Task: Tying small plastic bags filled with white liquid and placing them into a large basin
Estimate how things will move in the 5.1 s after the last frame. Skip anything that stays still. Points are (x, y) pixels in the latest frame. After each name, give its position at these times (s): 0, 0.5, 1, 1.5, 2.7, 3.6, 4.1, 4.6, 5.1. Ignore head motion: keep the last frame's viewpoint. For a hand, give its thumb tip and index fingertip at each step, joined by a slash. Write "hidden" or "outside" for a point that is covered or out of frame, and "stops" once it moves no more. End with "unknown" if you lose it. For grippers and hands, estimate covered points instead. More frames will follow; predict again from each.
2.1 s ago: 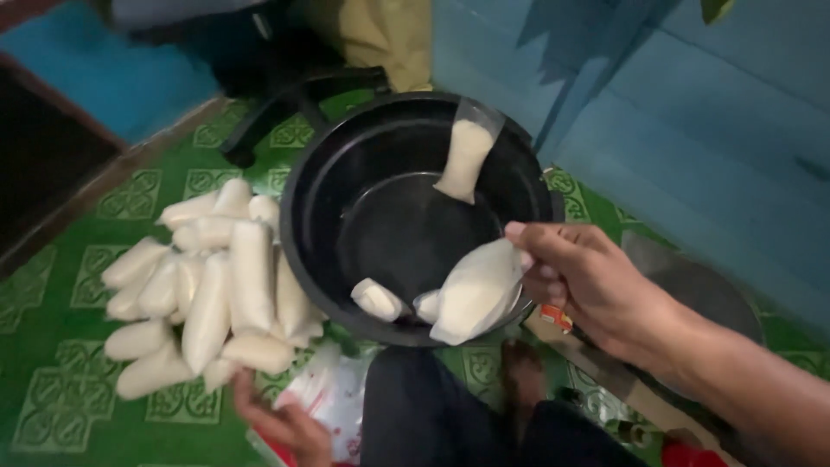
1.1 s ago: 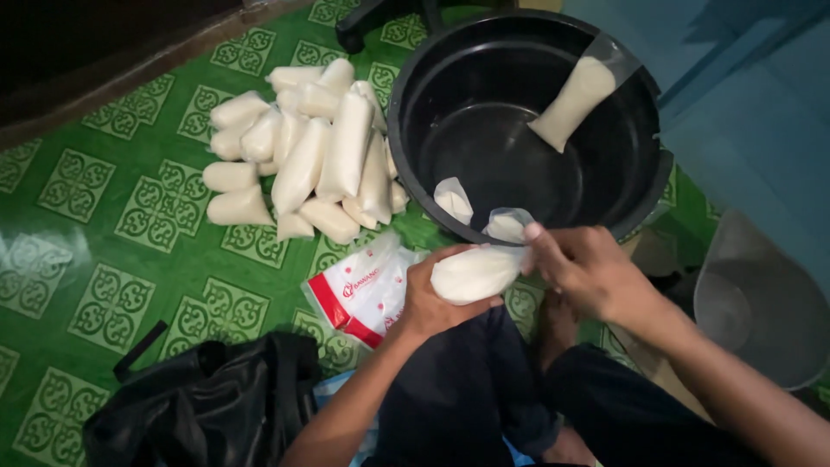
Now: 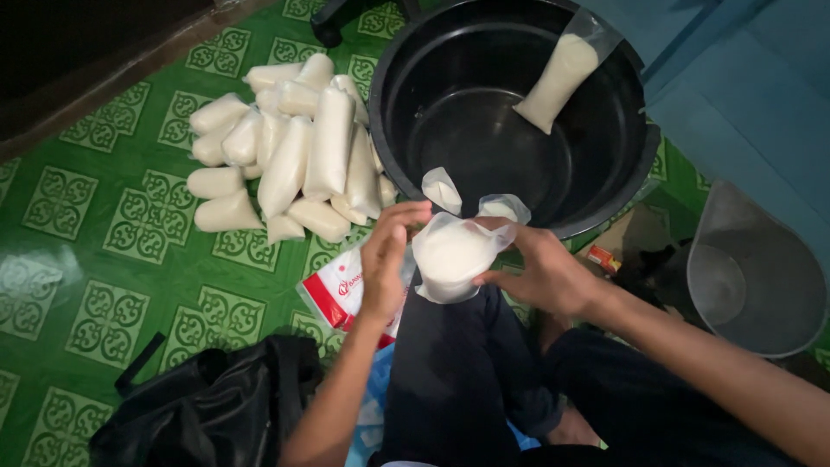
clear plastic bag with white filling: (454, 257) (458, 257) (458, 256) (456, 253) (458, 269) (460, 324) (465, 336) (463, 356) (487, 317)
left hand: (392, 229)/(428, 215) (422, 234)/(432, 226) (424, 226)/(428, 221) (456, 313)/(444, 217) (492, 276)/(468, 243) (497, 359)/(491, 278) (496, 347)/(482, 309) (497, 364)/(480, 303) (519, 335)/(482, 303)
right hand: (473, 282)/(472, 219) (476, 279)/(476, 218) (474, 277)/(470, 215) (480, 282)/(475, 219) (462, 270)/(475, 241) (462, 302)/(511, 305) (466, 274)/(514, 277) (483, 291)/(531, 284) (520, 280)/(508, 262)

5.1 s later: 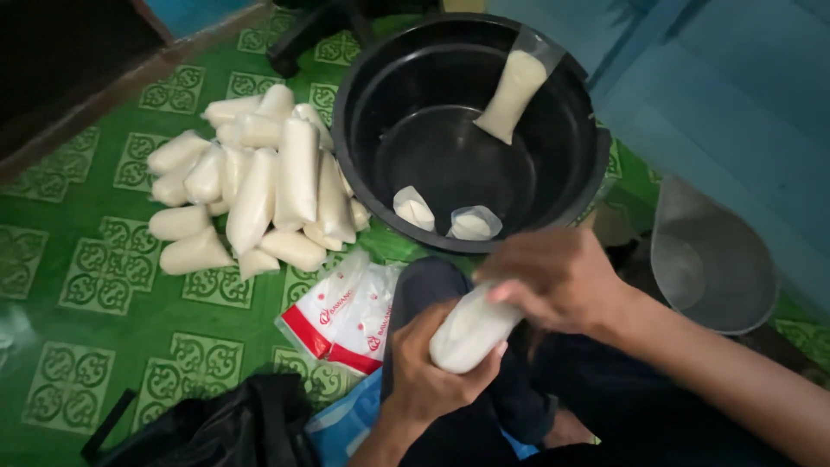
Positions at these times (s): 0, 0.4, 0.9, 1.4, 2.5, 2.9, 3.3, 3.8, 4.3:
clear plastic bag with white filling: (471, 331) (447, 263) (481, 247) (476, 260) (447, 275) (454, 282) (458, 283) (460, 310) (455, 345)
left hand: (504, 345)/(465, 317) (482, 276)/(439, 255) (530, 295)/(437, 222) (523, 375)/(403, 241) (478, 298)/(451, 265) (481, 302)/(454, 274) (488, 299)/(464, 280) (504, 318)/(476, 296) (497, 336)/(466, 312)
right hand: (498, 292)/(486, 275) (518, 259)/(502, 196) (464, 332)/(461, 254) (481, 309)/(472, 256) (529, 297)/(507, 219) (500, 265)/(497, 255) (493, 253)/(485, 234) (455, 276)/(492, 267) (460, 261)/(494, 266)

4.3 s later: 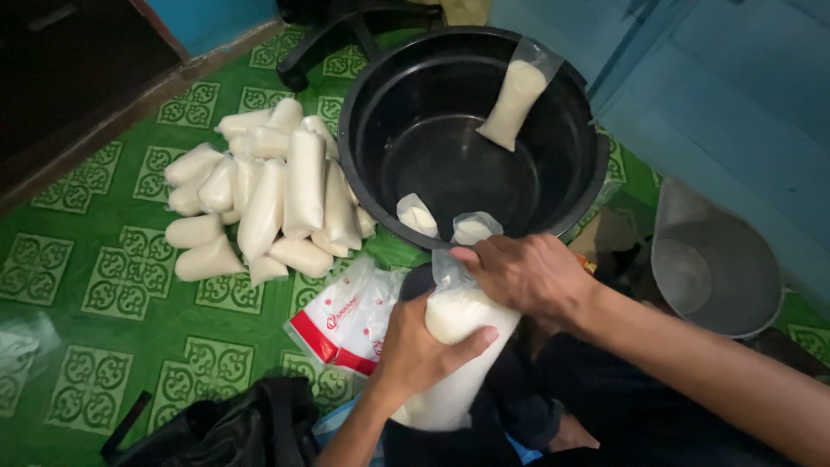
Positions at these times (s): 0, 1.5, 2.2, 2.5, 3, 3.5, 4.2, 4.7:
clear plastic bag with white filling: (454, 344) (445, 270) (438, 269) (433, 274) (433, 273) (433, 275) (438, 284) (436, 285)
left hand: (494, 334)/(465, 312) (469, 281)/(446, 245) (452, 303)/(426, 223) (418, 257)/(413, 223) (405, 249)/(406, 242) (398, 250)/(399, 245) (454, 281)/(436, 222) (429, 290)/(422, 261)
right hand: (459, 262)/(493, 267) (484, 252)/(473, 207) (472, 243)/(471, 235) (476, 244)/(468, 235) (466, 245)/(464, 242) (465, 241)/(464, 235) (461, 248)/(458, 241) (457, 254)/(455, 252)

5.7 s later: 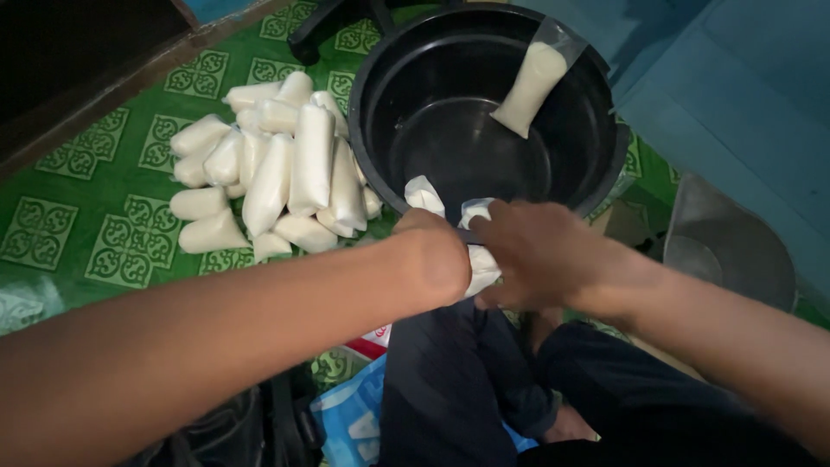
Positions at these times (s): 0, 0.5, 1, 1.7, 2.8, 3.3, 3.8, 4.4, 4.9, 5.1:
clear plastic bag with white filling: (479, 269) (470, 269) (461, 269) (460, 288) (464, 300) (478, 303) (473, 317) (484, 327) (478, 314) (477, 305)
left hand: (437, 286)/(439, 280) (449, 285)/(445, 275) (461, 288)/(437, 269) (445, 261)/(433, 283) (437, 290)/(428, 302) (450, 304)/(447, 302) (448, 310)/(431, 313) (469, 323)/(443, 343) (486, 281)/(425, 330) (480, 270)/(459, 321)
right hand: (474, 304)/(474, 231) (456, 283)/(485, 237) (457, 269)/(482, 248) (458, 272)/(487, 281) (475, 298)/(484, 273) (505, 304)/(516, 312) (511, 328)/(533, 324) (504, 333)/(543, 337) (492, 286)/(546, 320) (502, 290)/(523, 309)

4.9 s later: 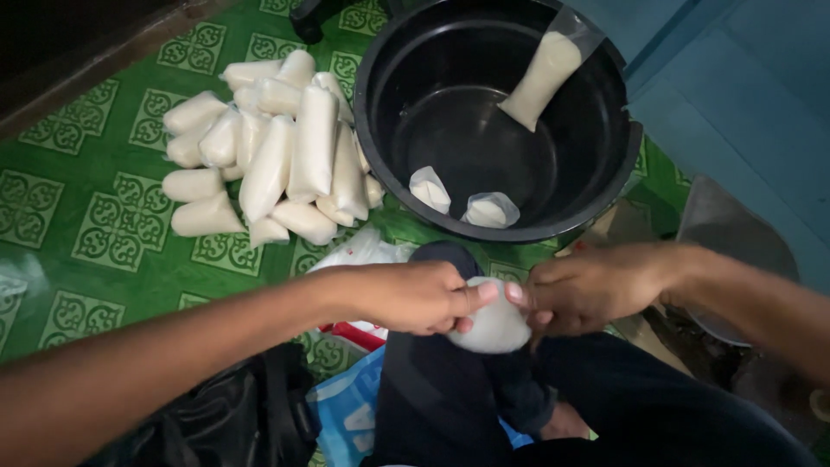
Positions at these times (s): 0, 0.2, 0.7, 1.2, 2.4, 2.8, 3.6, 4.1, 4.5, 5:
clear plastic bag with white filling: (492, 319) (488, 308) (482, 318) (481, 316) (619, 324) (671, 344) outside outside outside (705, 408)
left hand: (502, 286)/(436, 334) (494, 273)/(469, 324) (476, 310)/(462, 338) (475, 298)/(464, 341) (610, 305)/(582, 341) (680, 324)/(651, 346) outside outside outside (616, 355)/(627, 355)
right hand: (506, 289)/(559, 326) (512, 292)/(533, 313) (485, 312)/(513, 343) (500, 322)/(509, 331) (635, 324)/(641, 367) (706, 350)/(674, 362) outside outside outside (804, 415)/(785, 385)

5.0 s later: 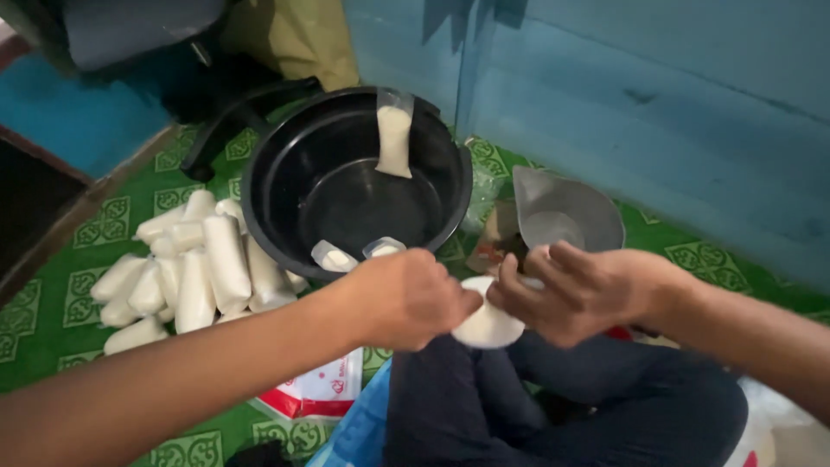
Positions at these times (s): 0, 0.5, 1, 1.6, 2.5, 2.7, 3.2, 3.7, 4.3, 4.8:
clear plastic bag with white filling: (488, 317) (463, 316) (466, 321) (482, 299) (512, 314) (504, 304) (476, 288) (487, 290) (487, 298) (521, 267)
left hand: (441, 310)/(448, 307) (451, 289)/(447, 292) (455, 293)/(442, 299) (462, 283)/(444, 301) (498, 302)/(481, 320) (489, 292)/(480, 313) (466, 280)/(465, 302) (483, 279)/(481, 297) (483, 288)/(481, 302) (514, 255)/(499, 266)
right hand: (510, 291)/(506, 280) (507, 280)/(506, 300) (481, 281)/(486, 288) (497, 277)/(503, 280) (527, 296)/(539, 308) (523, 300)/(529, 320) (492, 285)/(495, 306) (498, 278)/(500, 298) (496, 285)/(499, 306) (515, 293)/(503, 295)

